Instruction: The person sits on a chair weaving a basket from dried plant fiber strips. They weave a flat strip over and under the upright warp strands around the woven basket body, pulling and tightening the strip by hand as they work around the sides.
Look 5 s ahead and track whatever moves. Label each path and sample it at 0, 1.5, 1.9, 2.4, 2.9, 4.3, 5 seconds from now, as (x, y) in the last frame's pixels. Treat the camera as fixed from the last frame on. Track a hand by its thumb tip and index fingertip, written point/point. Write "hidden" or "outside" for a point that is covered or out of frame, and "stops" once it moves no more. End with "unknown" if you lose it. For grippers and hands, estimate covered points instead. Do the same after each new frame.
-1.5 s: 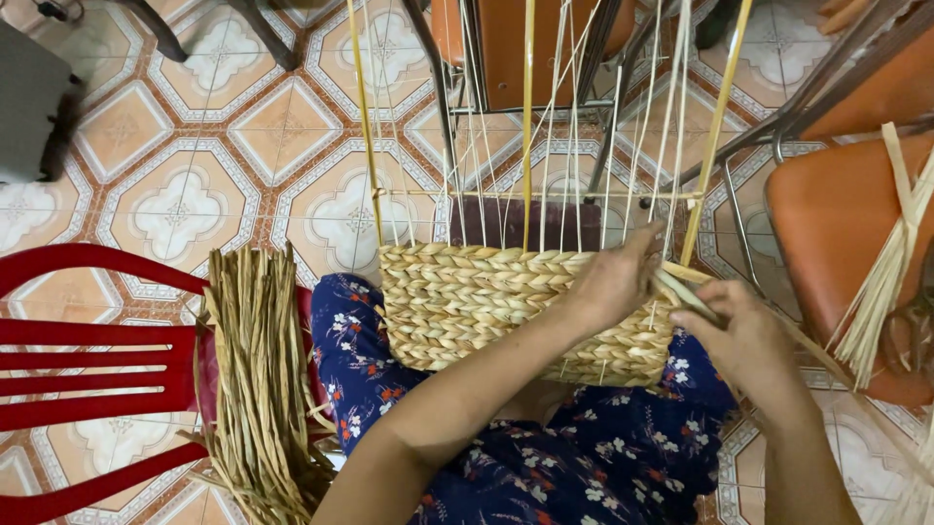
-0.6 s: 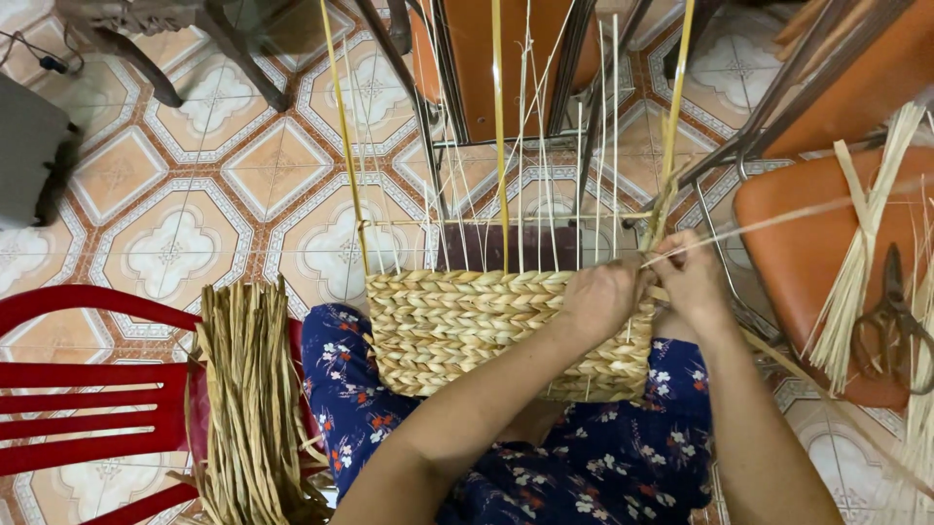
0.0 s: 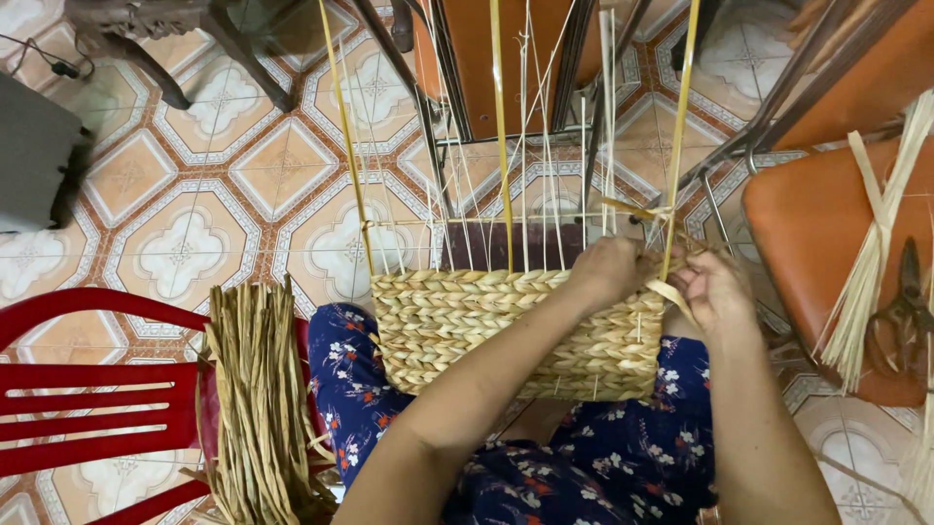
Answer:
dried fiber strip: (671, 295) (732, 269) (726, 268) (707, 266) (648, 254) (617, 378) (563, 399)
left hand: (656, 267)/(649, 278) (656, 278)/(657, 275) (658, 265)/(643, 264) (649, 260)/(647, 266) (634, 293)/(632, 286) (616, 276)/(632, 245) (602, 289)/(611, 272)
right hand: (692, 256)/(689, 246) (674, 280)/(677, 268) (669, 280)/(666, 263) (662, 281)/(658, 276) (659, 276)/(665, 251) (649, 258)/(643, 264) (669, 241)/(662, 230)

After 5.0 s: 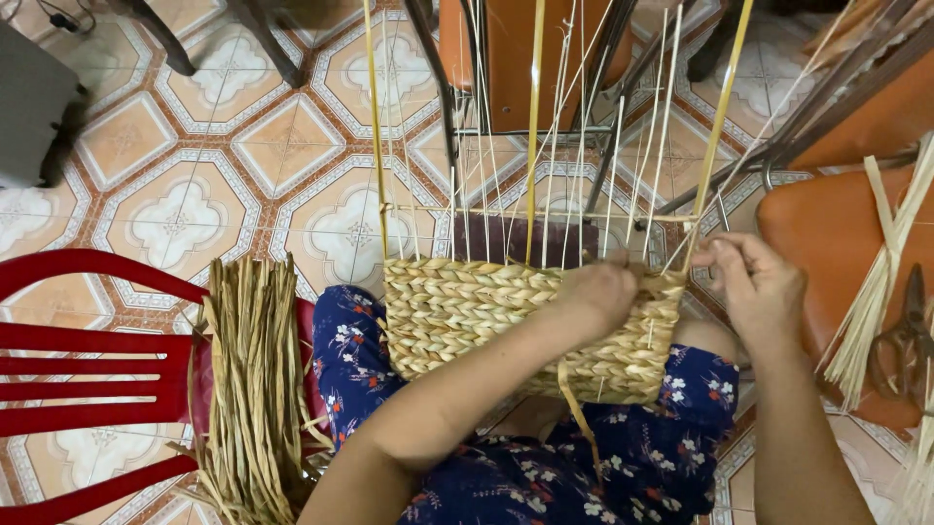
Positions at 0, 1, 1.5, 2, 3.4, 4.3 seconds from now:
dried fiber strip: (575, 401) (610, 244) (607, 274) (521, 241) (606, 280) (544, 228)
left hand: (622, 294)/(632, 277) (661, 272)/(669, 258) (580, 286)/(571, 262) (619, 272)/(610, 266) (574, 281)/(575, 260) (612, 263)/(602, 252)
right hand: (696, 251)/(689, 240) (661, 266)/(655, 258) (656, 256)/(656, 252) (637, 278)/(635, 257) (637, 255)/(637, 254) (617, 255)/(613, 258)

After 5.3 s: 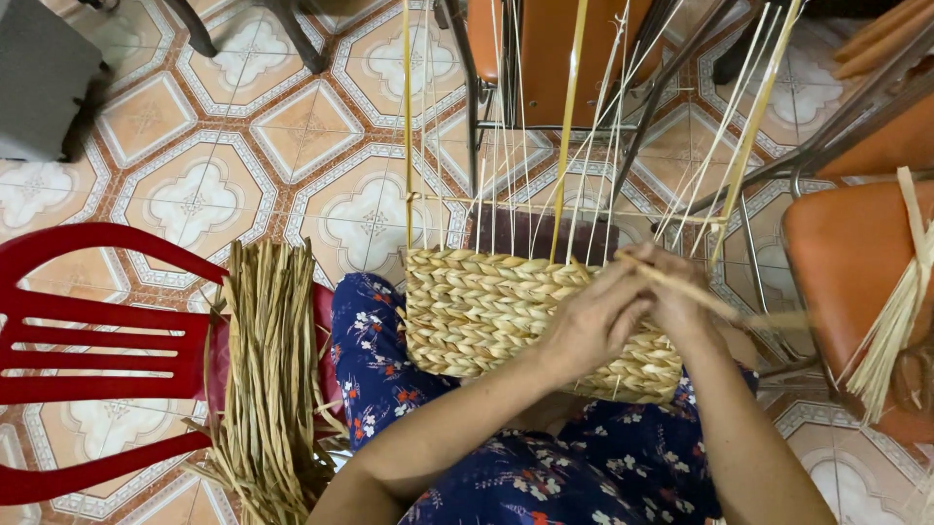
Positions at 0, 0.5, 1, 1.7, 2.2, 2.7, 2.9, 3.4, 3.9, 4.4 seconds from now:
woven basket with upright strands: (543, 321) (545, 323) (543, 323) (543, 327) (547, 322) (551, 325) (554, 327) (562, 330) (571, 325) (572, 326)
dried fiber strip: (686, 289) (592, 273) (516, 228) (533, 213) (583, 271) (589, 290) (589, 291) (603, 299) (599, 314) (602, 307)
left hand: (634, 287)/(646, 259) (559, 274)/(554, 267) (598, 278)/(597, 263) (628, 268)/(616, 266) (565, 279)/(558, 262) (560, 266)/(547, 273) (556, 276)/(543, 283) (407, 301)/(407, 295) (316, 295)/(311, 295) (210, 235)/(234, 235)
right hand: (636, 259)/(625, 252) (638, 259)/(636, 257) (653, 258)/(645, 252) (633, 263)/(626, 258) (613, 273)/(603, 255) (611, 272)/(614, 262) (623, 261)/(628, 259) (649, 265)/(656, 263) stops

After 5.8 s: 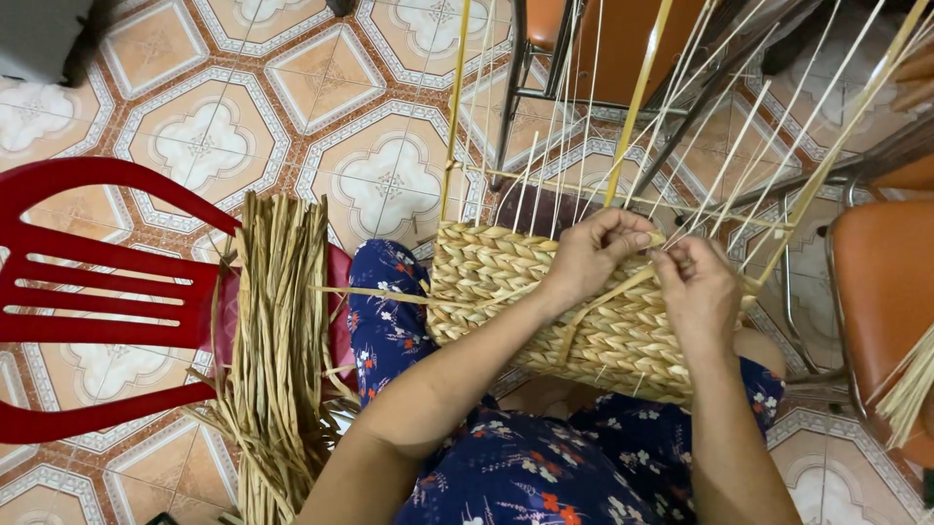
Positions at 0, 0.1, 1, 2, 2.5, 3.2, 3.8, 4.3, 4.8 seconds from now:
dried fiber strip: (595, 300) (594, 301) (590, 336) (602, 219) (651, 229) (528, 198) (526, 201) (515, 206) (594, 249)
dried fiber strip: (452, 302) (451, 302) (464, 289) (448, 340) (536, 369) (566, 216) (587, 107) (631, 215) (539, 107)
left hand: (642, 240)/(649, 236) (644, 241)/(651, 237) (653, 279)/(631, 263) (626, 272)/(621, 257) (646, 252)/(656, 247) (597, 273)/(594, 251) (630, 227)/(621, 236) (625, 230)/(631, 229) (569, 257)/(559, 234)
right hand: (663, 257)/(672, 262) (657, 259)/(670, 265) (661, 264)/(661, 261) (651, 253)/(649, 246) (642, 249)/(641, 246) (634, 249)/(628, 240) (641, 242)/(635, 237) (644, 242)/(635, 236) (623, 252)/(621, 243)

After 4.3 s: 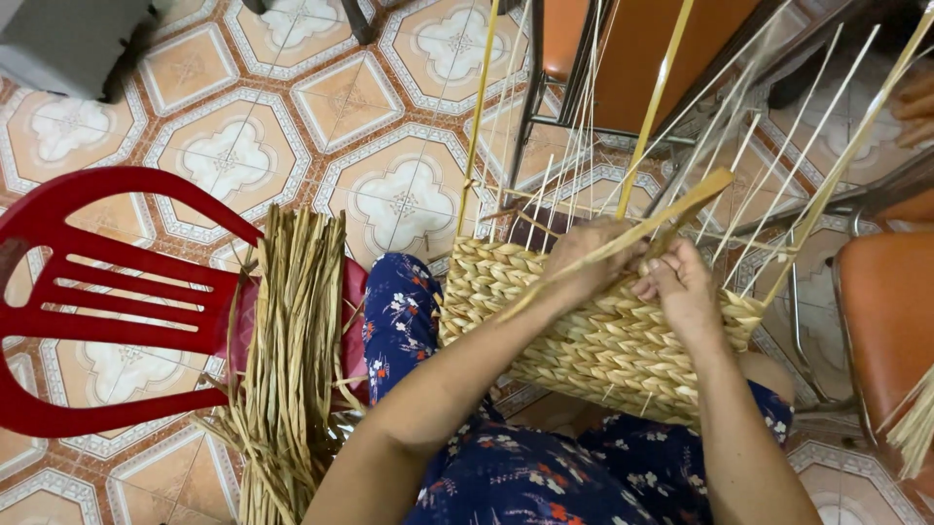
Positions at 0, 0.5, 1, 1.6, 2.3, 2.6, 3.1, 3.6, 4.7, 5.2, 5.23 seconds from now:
dried fiber strip: (528, 219) (605, 262) (623, 270) (620, 254) (645, 152) (659, 197) (641, 220) hidden hidden hidden hidden
dried fiber strip: (642, 230) (555, 124) (514, 134) (518, 122) (511, 178) (503, 192) (492, 222) (563, 300) (520, 312) stops
dried fiber strip: hidden hidden hidden hidden hidden hidden hidden hidden (288, 277) (171, 262) (158, 268)
left hand: (636, 245)/(642, 243) (581, 269)/(572, 247) (609, 295)/(590, 257) (610, 254)/(600, 241) (609, 250)/(607, 236) (605, 236)/(608, 225) (599, 247)/(597, 248) (554, 247)/(563, 252) (320, 275)/(313, 276) (89, 193)/(98, 186) (41, 183)/(42, 168)
right hand: (654, 256)/(645, 251) (633, 266)/(631, 258) (646, 251)/(644, 247) (614, 266)/(614, 244) (626, 244)/(627, 241) (616, 253)/(609, 249) (634, 257)/(632, 238) (660, 285)/(658, 270) (641, 283)/(639, 276) (641, 282)/(640, 266) (640, 280)/(640, 264)

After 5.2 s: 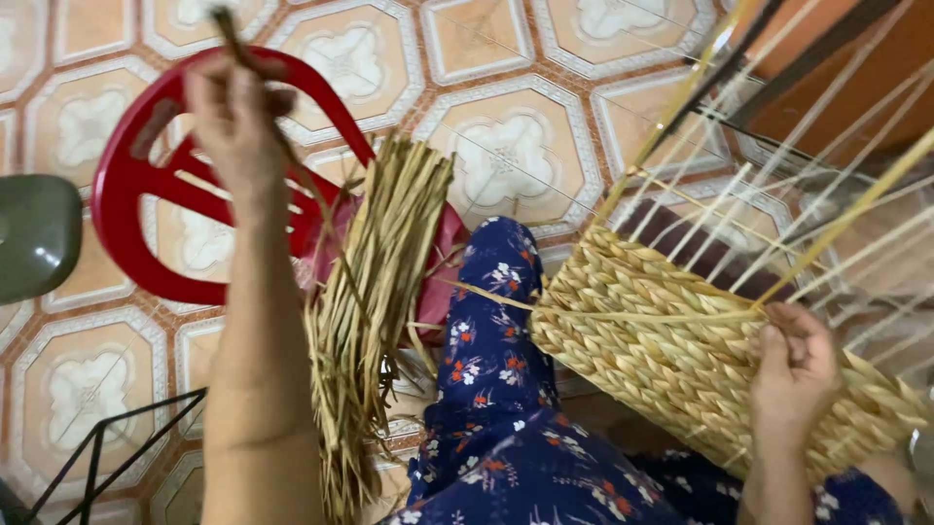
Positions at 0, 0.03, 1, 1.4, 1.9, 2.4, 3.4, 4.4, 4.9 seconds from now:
woven basket with upright strands: (700, 357) (701, 357) (708, 356) (709, 357) (708, 354) (708, 354) (721, 356) (712, 369) (703, 360)
dried fiber strip: (613, 316) (613, 314) (494, 297) (488, 293) (492, 313) (581, 277) (640, 201) (546, 208) (567, 213)
dried fiber strip: (299, 168) (291, 172) (537, 276) (540, 271) (534, 271) (501, 280) (514, 289) (523, 240) (647, 195)
left hand: (245, 76)/(254, 70) (210, 54)/(213, 38) (742, 308)/(742, 291) (738, 277)/(725, 272) (727, 286)/(724, 291) (684, 321)/(714, 268) (755, 232)/(779, 254) (680, 275)/(689, 258) (728, 253)/(722, 266)
right hand: (773, 327)/(779, 310) (773, 325)/(781, 307) (760, 303)/(765, 290) (760, 298)/(768, 290) (758, 295)/(763, 287) (770, 301)/(776, 281) (735, 287)/(728, 273) (702, 297)/(703, 284) (728, 283)/(727, 276)

